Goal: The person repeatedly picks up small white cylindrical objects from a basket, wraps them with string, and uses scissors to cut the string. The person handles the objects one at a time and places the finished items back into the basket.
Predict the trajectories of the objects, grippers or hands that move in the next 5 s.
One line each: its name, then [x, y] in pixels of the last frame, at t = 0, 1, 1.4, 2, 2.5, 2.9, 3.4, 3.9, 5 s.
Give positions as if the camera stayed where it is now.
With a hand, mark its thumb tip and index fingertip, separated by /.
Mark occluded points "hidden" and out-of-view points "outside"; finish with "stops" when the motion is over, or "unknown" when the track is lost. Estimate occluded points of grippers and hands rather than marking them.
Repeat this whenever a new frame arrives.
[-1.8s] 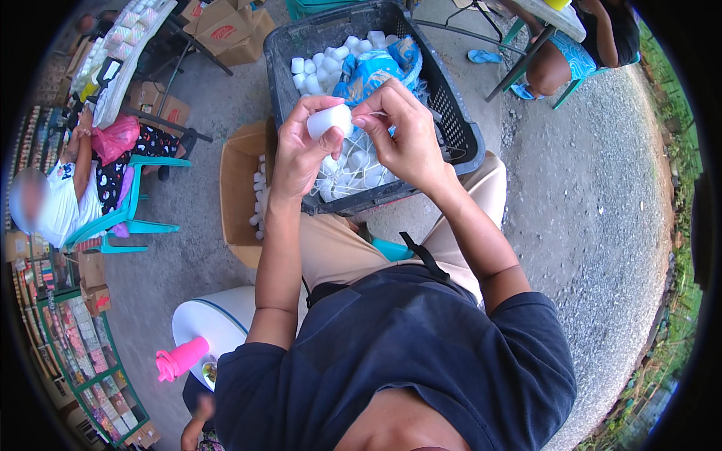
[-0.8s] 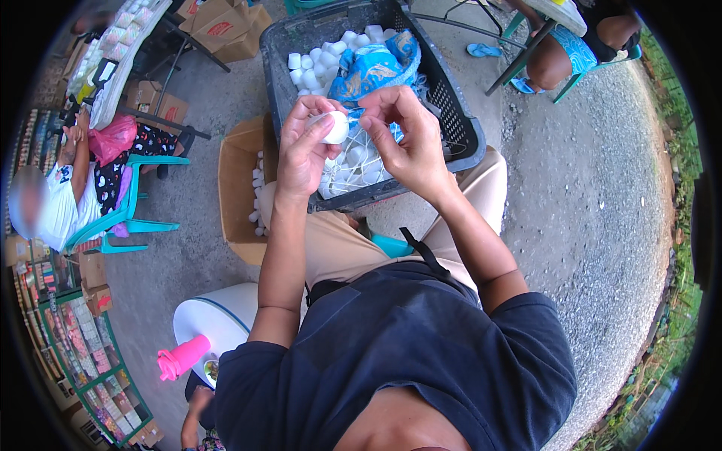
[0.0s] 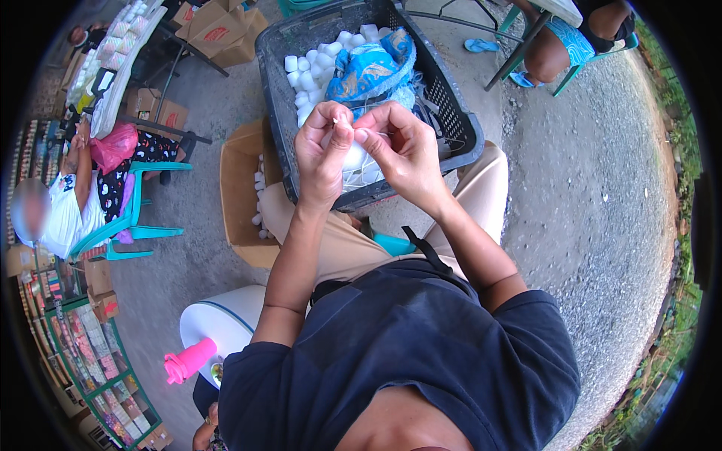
small white candle: [347, 153] [330, 139] [338, 130] [343, 120] [363, 137] [371, 145] stops
white wick string: [352, 130] [356, 149] [367, 137] [366, 143] [371, 117] [391, 102] [378, 125] [377, 125] [372, 124]
left hand: [347, 124]/[346, 121] [300, 103]/[314, 102] [323, 114]/[324, 94] [337, 123]/[332, 100] [369, 142]/[366, 119] [371, 144]/[369, 118] [373, 117]/[379, 124] [372, 122]/[371, 122] [367, 120]/[370, 124]
right hand: [355, 132]/[362, 132] [360, 153]/[369, 149] [374, 138]/[371, 129] [363, 143]/[381, 122] [392, 123]/[378, 110] [411, 91]/[415, 88] [393, 128]/[394, 120] [387, 119]/[388, 117] [377, 126]/[381, 122]

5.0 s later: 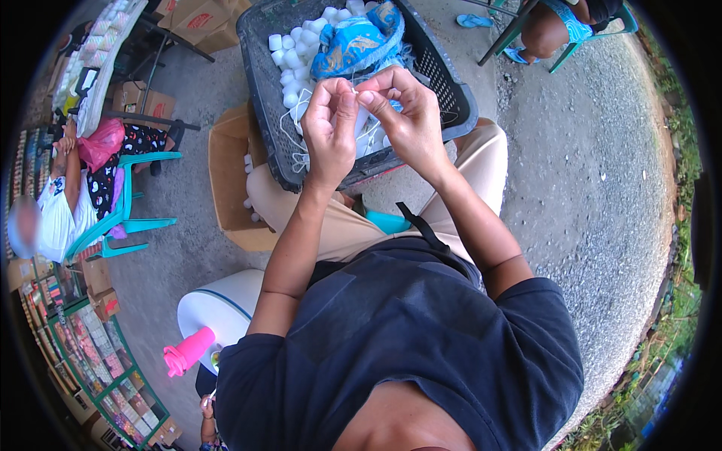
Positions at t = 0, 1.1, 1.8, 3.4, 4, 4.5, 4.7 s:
small white candle: [358, 121] [319, 81] [324, 98] [334, 124] [265, 92] [282, 104] [284, 108]
blue-handled scissors: [417, 88] [417, 88] [407, 45] [393, 84] [379, 144] [343, 154] [342, 153]
white wick string: [355, 95] [344, 106] [340, 135] [327, 152] [313, 106] [321, 105] [324, 105]
left hand: [350, 91]/[354, 95] [311, 85]/[325, 61] [319, 103]/[332, 87] [316, 131]/[341, 110] [257, 104]/[273, 67] [269, 126]/[282, 83] [267, 128]/[288, 86]
right hand: [361, 96]/[366, 93] [350, 121]/[360, 117] [402, 58]/[390, 23] [387, 116]/[387, 39] [376, 152]/[357, 137] [345, 152]/[324, 156] [348, 157]/[329, 158]

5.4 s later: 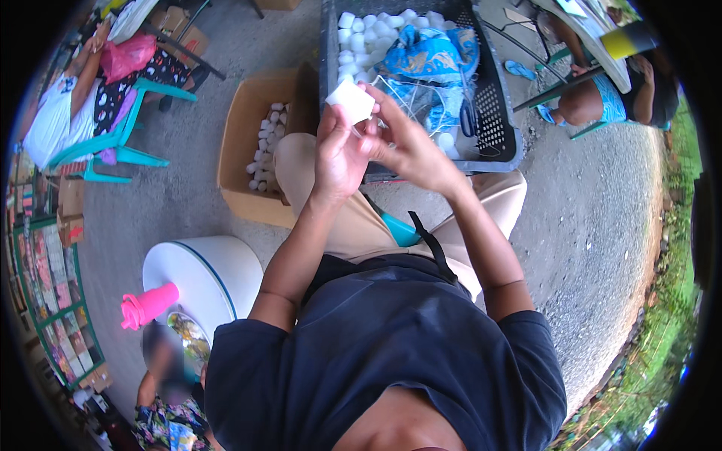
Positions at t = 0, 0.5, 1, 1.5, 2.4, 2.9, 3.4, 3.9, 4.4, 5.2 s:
small white candle: hidden hidden hidden hidden [411, 40] [424, 27] [426, 19] [429, 10] [465, 29] [459, 30]
blue patterned cloth: [429, 61] [429, 61] [429, 61] [438, 53] [444, 48] [473, 40] [462, 43] [476, 39] [476, 60] [468, 59]
white wick string: [381, 122] [424, 113] [424, 105] [393, 111] hidden hidden hidden hidden hidden hidden
left hand: [329, 107]/[355, 87] [283, 166]/[280, 170] [332, 34]/[331, 30] [355, 86]/[352, 78] [420, 35]/[425, 34] [405, 18]/[418, 18] [431, 27]/[435, 26] [419, 11]/[423, 3] [468, 48]/[461, 14] [455, 38]/[452, 14]
right hand: [374, 124]/[373, 95] [430, 132]/[431, 130] [456, 102]/[456, 110] [421, 67]/[434, 46] [430, 36]/[436, 31] [500, 36]/[491, 29] [469, 28]/[463, 25] [476, 28]/[482, 8] [475, 30]/[462, 20] [478, 25]/[468, 24]

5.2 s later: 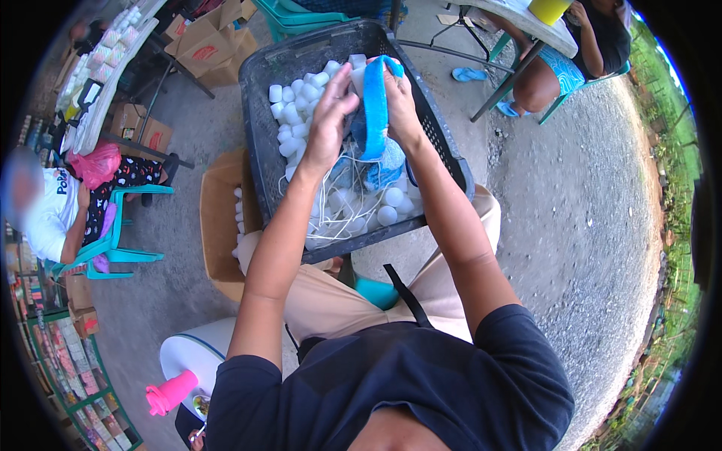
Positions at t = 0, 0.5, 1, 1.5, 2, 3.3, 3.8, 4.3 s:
small white candle: [359, 80] [333, 86] [313, 126] [317, 123] [313, 86] [319, 86] [333, 117] [332, 120]
blue patterned cloth: [376, 110] [345, 114] [373, 153] stops
white wick string: hidden hidden [329, 155] [328, 95] [336, 98] [338, 96] stops
left hand: [354, 94]/[348, 64] [317, 82]/[333, 73] [315, 84]/[323, 97] [306, 86]/[316, 84] [291, 85]/[321, 82] [322, 89]/[315, 76] [331, 88]/[348, 93] [337, 96]/[342, 96]
right hand: [378, 65]/[369, 66] [334, 100]/[351, 71] [362, 115]/[374, 40] [341, 100]/[341, 93] [342, 100]/[347, 96] [345, 100]/[346, 89] [351, 93]/[348, 79] [359, 86]/[356, 83]

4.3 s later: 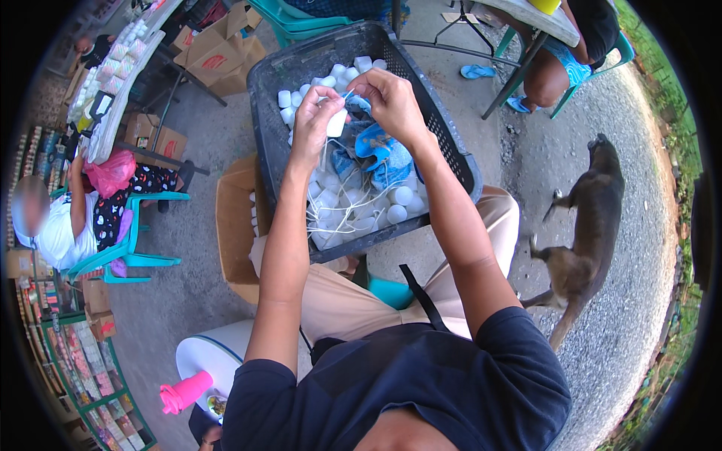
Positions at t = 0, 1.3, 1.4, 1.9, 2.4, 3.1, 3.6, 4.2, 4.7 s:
small white candle: [336, 122] [339, 130] [344, 127] [341, 133] [340, 126] [336, 129] [341, 126] [283, 97] [314, 157]
white wick string: [344, 96] [336, 101] [341, 98] [342, 102] [341, 95] [333, 99] [339, 102] [325, 136] [327, 197]
left hand: [339, 98]/[344, 98] [338, 100]/[333, 102] [340, 100]/[334, 100] [344, 104]/[337, 102] [336, 97]/[331, 94] [324, 94]/[330, 98] [324, 95]/[329, 96] [281, 95]/[300, 82] [317, 166]/[326, 136]
right hand: [360, 88]/[357, 85] [346, 100]/[347, 97] [347, 100]/[347, 97] [350, 103]/[350, 104] [343, 97]/[344, 98] [343, 100]/[347, 97] [341, 98]/[346, 95] [362, 147]/[365, 142] [415, 149]/[418, 130]

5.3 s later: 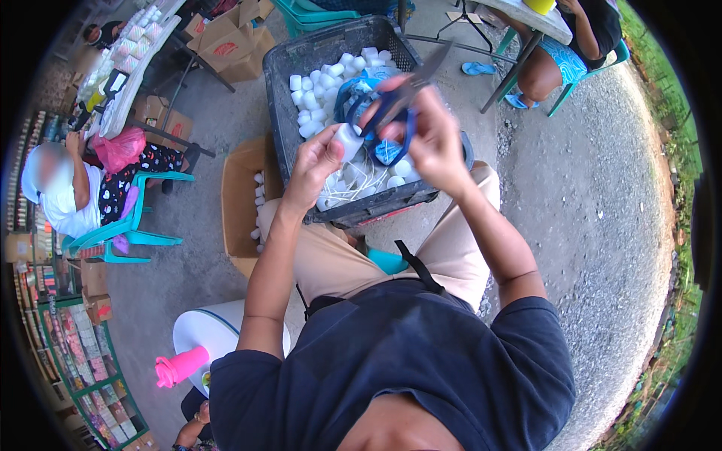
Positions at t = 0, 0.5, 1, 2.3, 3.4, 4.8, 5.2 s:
small white candle: [346, 142] [350, 148] [283, 116] hidden hidden hidden hidden
small white candle: hidden hidden hidden hidden [361, 50] hidden [337, 79]
blue-handled scissors: [395, 105] [401, 115] [386, 141] [413, 139] [413, 139] hidden hidden
blue patterned cloth: [363, 96] [363, 96] [363, 96] [363, 96] [378, 69] [354, 85] [363, 85]
white wick string: [352, 175] [336, 154] [319, 133] hidden hidden hidden hidden
left hand: [341, 141]/[353, 130] [339, 146]/[352, 136] [272, 127]/[293, 108] [266, 236]/[263, 237] [367, 65]/[361, 37] [319, 60]/[332, 63] [318, 63]/[330, 70]
right hand: [388, 125]/[394, 79] [392, 133]/[398, 88] [375, 162]/[369, 135] [381, 94]/[393, 81] [379, 61]/[385, 33] [358, 79]/[350, 55] [359, 71]/[353, 61]

